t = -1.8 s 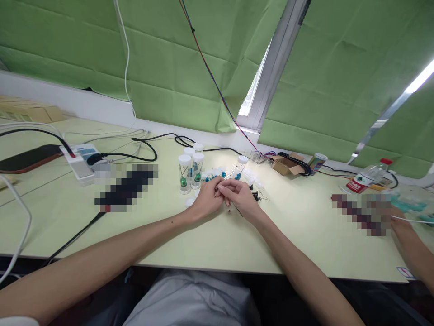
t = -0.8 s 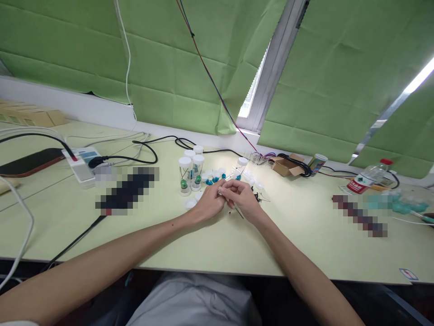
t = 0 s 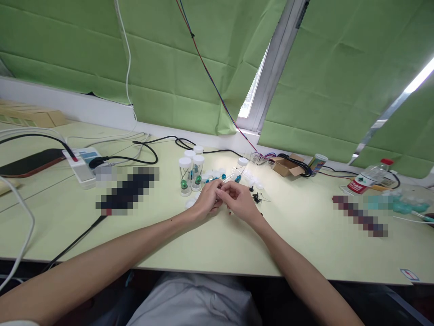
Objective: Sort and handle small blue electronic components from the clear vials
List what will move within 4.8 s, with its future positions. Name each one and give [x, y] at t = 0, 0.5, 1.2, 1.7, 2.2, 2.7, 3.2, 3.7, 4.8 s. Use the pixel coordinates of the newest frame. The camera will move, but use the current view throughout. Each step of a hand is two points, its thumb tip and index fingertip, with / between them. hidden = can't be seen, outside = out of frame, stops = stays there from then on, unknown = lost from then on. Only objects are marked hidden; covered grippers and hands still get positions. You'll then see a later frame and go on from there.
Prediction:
left hand: [223, 186]/[222, 193] [226, 190]/[220, 191] [229, 182]/[226, 190] [228, 185]/[225, 190] [229, 186]/[225, 190] [231, 187]/[225, 191] [233, 187]/[228, 193] [230, 199]/[232, 196] [230, 197]/[231, 196]
right hand: [216, 192]/[221, 197] [220, 191]/[222, 199] [223, 186]/[223, 194] [223, 186]/[219, 194] [219, 192]/[219, 193] [217, 195]/[220, 195] [217, 199]/[221, 195] [220, 198]/[222, 197] [219, 194]/[223, 196]

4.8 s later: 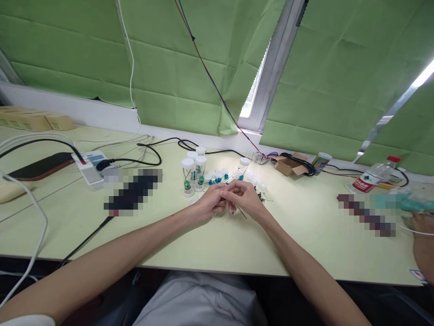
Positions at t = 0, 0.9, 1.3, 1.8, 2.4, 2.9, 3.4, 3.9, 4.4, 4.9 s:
thin metal pin component: hidden [226, 184] [222, 186] [222, 187] [239, 182] [238, 188] [237, 187] [237, 180] hidden hidden
left hand: [232, 197]/[233, 196] [226, 175]/[224, 177] [225, 173]/[223, 174] [224, 171]/[221, 174] [231, 177]/[226, 184] [238, 192]/[235, 197] [237, 191]/[235, 197] [234, 186]/[231, 192] [227, 176]/[225, 182] [228, 175]/[224, 182]
right hand: [222, 194]/[225, 195] [227, 185]/[228, 190] [220, 190]/[222, 194] [222, 190]/[225, 195] [240, 175]/[242, 181] [242, 175]/[243, 182] [239, 177]/[241, 182] [249, 171]/[244, 179] [238, 192]/[235, 196] [239, 188]/[236, 189]

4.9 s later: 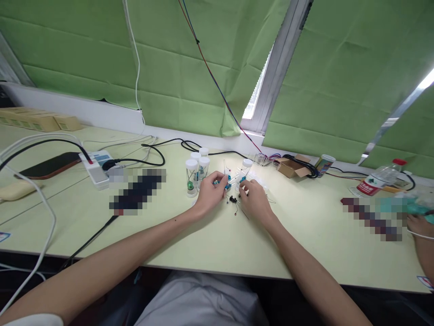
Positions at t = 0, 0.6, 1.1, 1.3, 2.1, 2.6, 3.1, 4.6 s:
small blue component with wire leads: [217, 183] [229, 193] stops
left hand: [230, 175]/[227, 183] [234, 181]/[230, 189] [234, 183]/[231, 191] [234, 183]/[231, 191] [234, 183]/[231, 190] [234, 183]/[231, 190] [232, 179]/[229, 187] [235, 183]/[231, 188]
right hand: [242, 189]/[238, 189] [233, 199]/[230, 201] [234, 196]/[233, 198] [234, 197]/[231, 198] [235, 196]/[230, 195] [235, 197]/[230, 196] [255, 176]/[251, 175] [242, 197]/[241, 199]

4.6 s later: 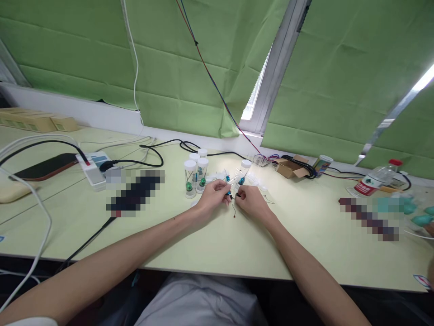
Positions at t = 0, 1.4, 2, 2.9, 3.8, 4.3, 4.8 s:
small blue component with wire leads: [229, 193] [226, 186] stops
small black component: [236, 197] [229, 190] [229, 191] [234, 187] stops
right hand: [241, 198]/[240, 200] [228, 191]/[229, 191] [231, 187]/[234, 187] [234, 185]/[236, 184] [234, 182]/[235, 187] [234, 181]/[234, 190] [235, 180]/[234, 193]

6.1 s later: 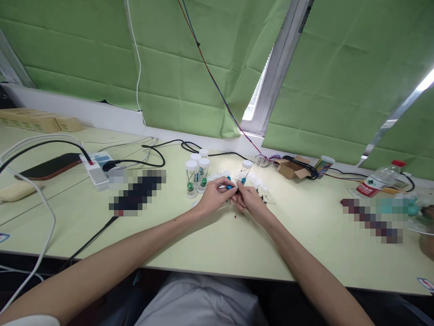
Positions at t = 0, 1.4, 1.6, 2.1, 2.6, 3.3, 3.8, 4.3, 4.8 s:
left hand: [241, 189]/[236, 189] [240, 187]/[234, 189] [239, 188]/[234, 191] [238, 188]/[233, 190] [232, 183]/[228, 184] [238, 185]/[232, 188] [240, 186]/[235, 188] [235, 183]/[230, 185] [240, 185]/[234, 188]
right hand: [236, 179]/[234, 200] [235, 182]/[235, 195] [235, 181]/[235, 199] [236, 179]/[235, 199] [232, 187]/[234, 188] [234, 182]/[233, 197] [235, 179]/[238, 198] [234, 182]/[233, 194] [237, 179]/[233, 198]

